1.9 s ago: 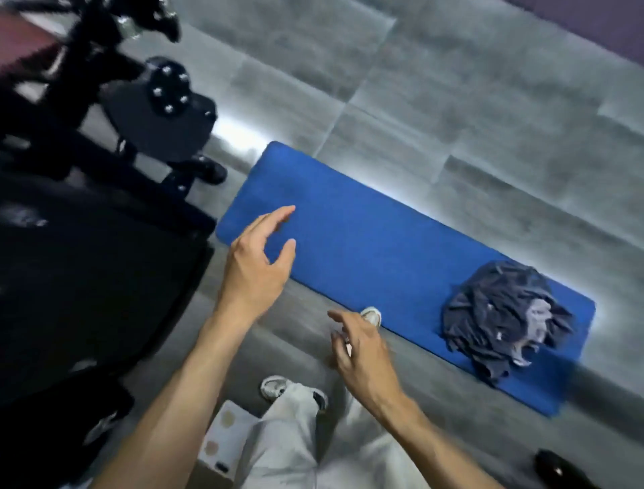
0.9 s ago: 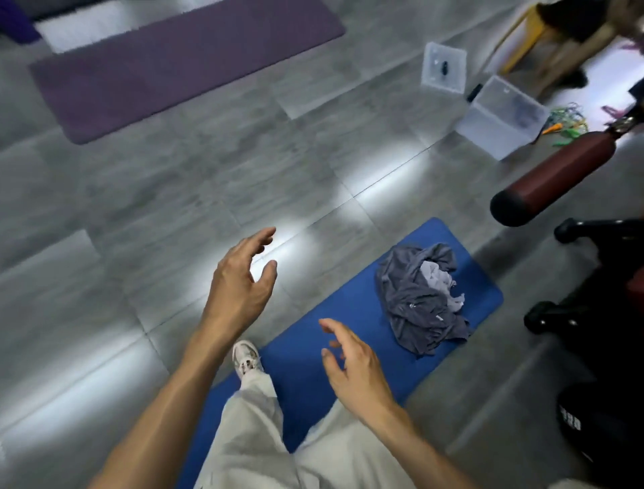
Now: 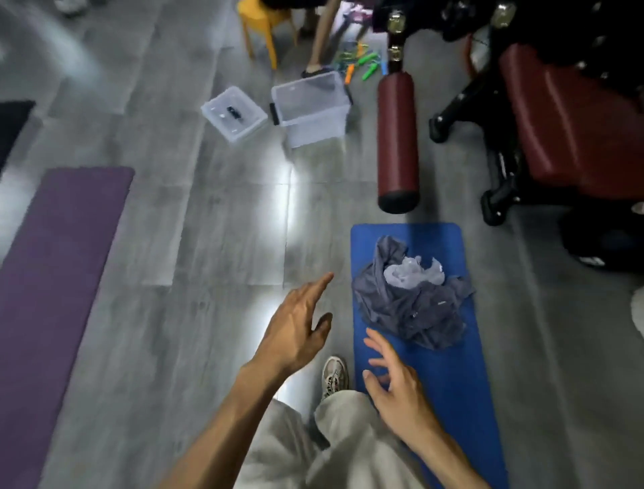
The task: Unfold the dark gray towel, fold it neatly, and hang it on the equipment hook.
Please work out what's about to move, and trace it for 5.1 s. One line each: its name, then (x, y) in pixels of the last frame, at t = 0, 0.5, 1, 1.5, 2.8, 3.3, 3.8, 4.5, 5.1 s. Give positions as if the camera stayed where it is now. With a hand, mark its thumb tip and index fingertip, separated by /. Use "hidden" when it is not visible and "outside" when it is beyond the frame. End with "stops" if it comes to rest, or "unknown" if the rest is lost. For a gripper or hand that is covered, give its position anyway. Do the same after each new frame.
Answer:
dark gray towel: (433, 315) (433, 315) (433, 315) (433, 315) (470, 330) (479, 448) outside outside outside
left hand: (327, 314)/(330, 271) (429, 270)/(450, 254) (420, 259)/(431, 260) (394, 292)/(401, 293) outside outside outside unknown
right hand: (364, 371)/(365, 330) (444, 312)/(454, 296) (421, 304)/(431, 304) (404, 299)/(407, 300) unknown

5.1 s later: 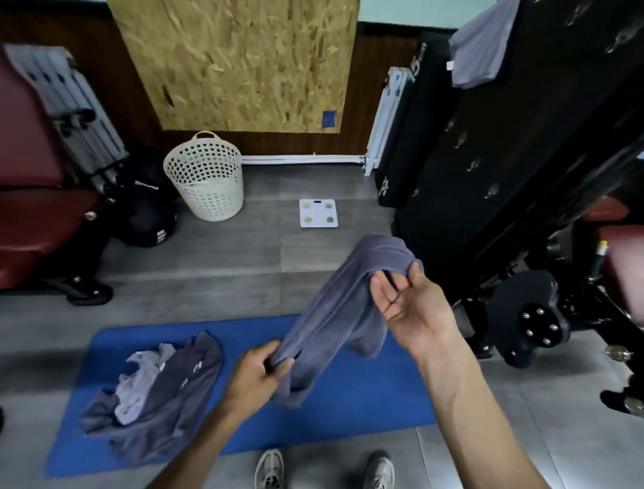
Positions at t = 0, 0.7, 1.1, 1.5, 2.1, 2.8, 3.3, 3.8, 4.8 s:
dark gray towel: (337, 308) (389, 336) (388, 304) (402, 315) (396, 370) (375, 320) (360, 357) (356, 381) (326, 341)
left hand: (297, 358)/(289, 359) (399, 278)/(402, 286) (406, 321)/(406, 335) (425, 265)/(428, 281) (396, 352)/(395, 312) (309, 289)/(284, 279) (255, 362)/(243, 354) (238, 338)/(237, 335) (276, 381)/(278, 375)
right hand: (409, 264)/(385, 256) (425, 333)/(417, 328) (441, 241)/(431, 241) (390, 339)/(398, 312) (386, 324)/(405, 334) (442, 299)/(466, 317) (484, 376)/(491, 364) (439, 316)/(443, 317) (389, 370)/(379, 358)

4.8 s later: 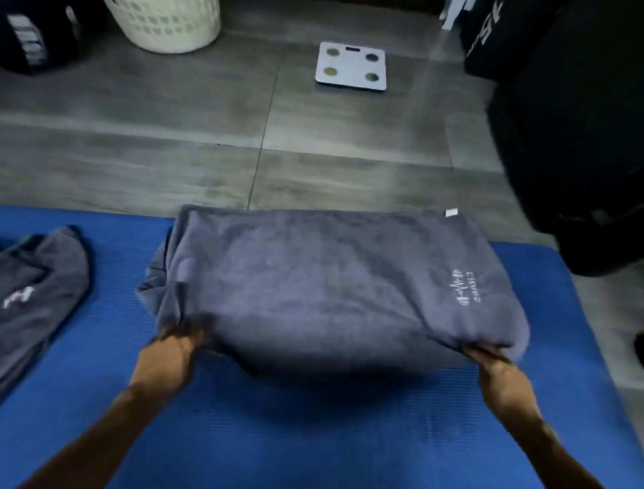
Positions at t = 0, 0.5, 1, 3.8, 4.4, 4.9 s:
dark gray towel: (332, 287) (329, 321) (315, 346) (335, 351) (333, 346) (260, 383)
left hand: (186, 363)/(196, 348) (149, 419)/(154, 407) (240, 467)/(253, 448) outside/(308, 475) (149, 399)/(130, 388) (64, 467)/(41, 473)
right hand: (484, 382)/(461, 349) (482, 430)/(469, 416) (517, 428)/(534, 418) (559, 451)/(577, 452) (247, 349)/(239, 342) (156, 273)/(154, 258)

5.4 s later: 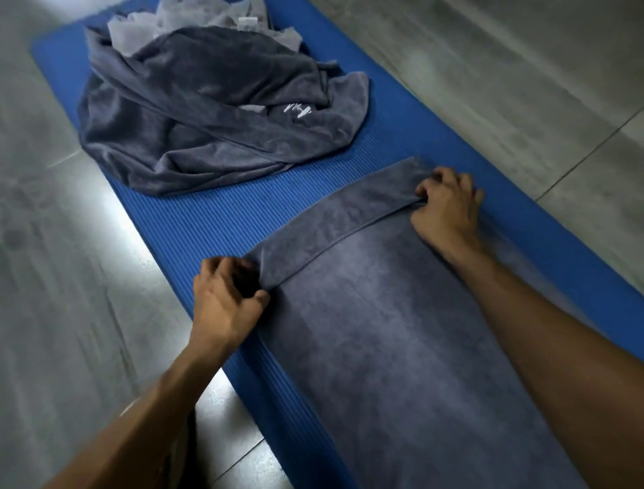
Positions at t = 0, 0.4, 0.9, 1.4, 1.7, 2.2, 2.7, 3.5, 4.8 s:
dark gray towel: (433, 373) (434, 378) (518, 450) (518, 450) (518, 450) (518, 450) (518, 450) (538, 453) outside
left hand: (264, 289)/(251, 269) (252, 323)/(246, 283) (268, 314)/(277, 280) (274, 346)/(285, 313) (342, 440)/(366, 404) outside (425, 460)/(438, 429) (290, 283)/(273, 272) outside
right hand: (427, 211)/(422, 197) (410, 186)/(407, 164) (361, 210)/(371, 186) (347, 421)/(351, 368) outside/(462, 472) outside outside (419, 402)/(411, 396) (600, 395)/(608, 373)

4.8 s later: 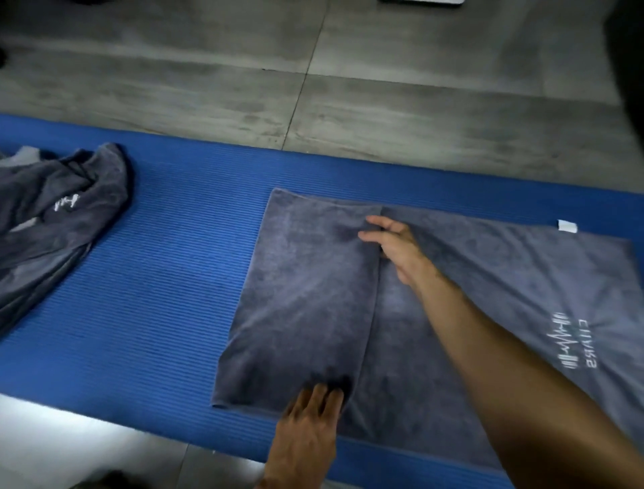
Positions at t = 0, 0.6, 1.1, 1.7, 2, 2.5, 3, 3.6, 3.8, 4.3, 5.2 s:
dark gray towel: (402, 328) (429, 330) (437, 333) (399, 317) (318, 318) (319, 316) (331, 319) (363, 328) (370, 330) (370, 327) (374, 323)
left hand: (333, 425)/(343, 394) (430, 465)/(446, 438) (299, 396)/(302, 385) (245, 388)/(241, 386) (139, 365)/(136, 365) (293, 405)/(277, 385) (316, 432)/(326, 413) outside outside outside (338, 255)/(331, 231)
right hand: (356, 236)/(363, 220) (409, 232)/(416, 208) (362, 248)/(360, 233) (273, 232)/(287, 233) (209, 223)/(209, 233) (317, 243)/(320, 230) (341, 224)/(344, 206) (479, 258)/(484, 238) (495, 264)/(501, 244) (497, 276)/(506, 249) (444, 279)/(456, 255)

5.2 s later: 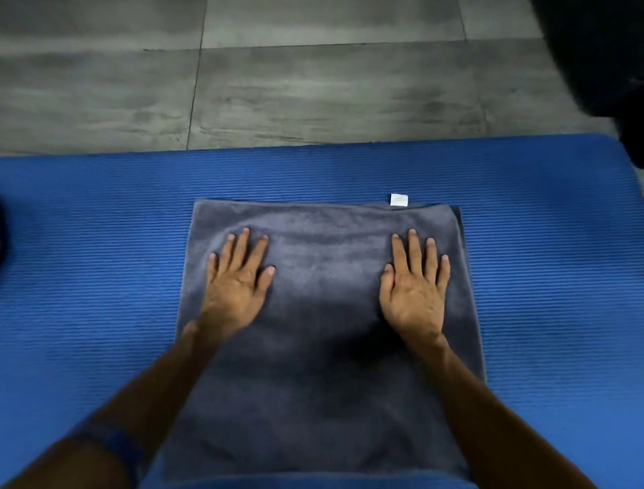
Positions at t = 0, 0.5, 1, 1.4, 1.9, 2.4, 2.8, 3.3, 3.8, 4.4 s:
dark gray towel: (324, 328) (324, 328) (324, 328) (324, 328) (325, 330) (327, 374) (325, 327) (326, 311) (329, 384) (329, 384)
left hand: (270, 267)/(260, 237) (268, 311)/(257, 278) (231, 422)/(220, 382) (221, 444)/(211, 401) (204, 445)/(169, 421) outside (143, 363)/(160, 375) (208, 416)/(231, 365) (210, 465)/(216, 445) (187, 433)/(178, 405)
right hand: (389, 267)/(399, 237) (387, 267)/(400, 237) (403, 253)/(414, 221) (392, 427)/(388, 387) (461, 439)/(468, 443) outside (487, 355)/(465, 366) (461, 425)/(453, 385) (494, 474)/(476, 446) (482, 400)/(479, 392)

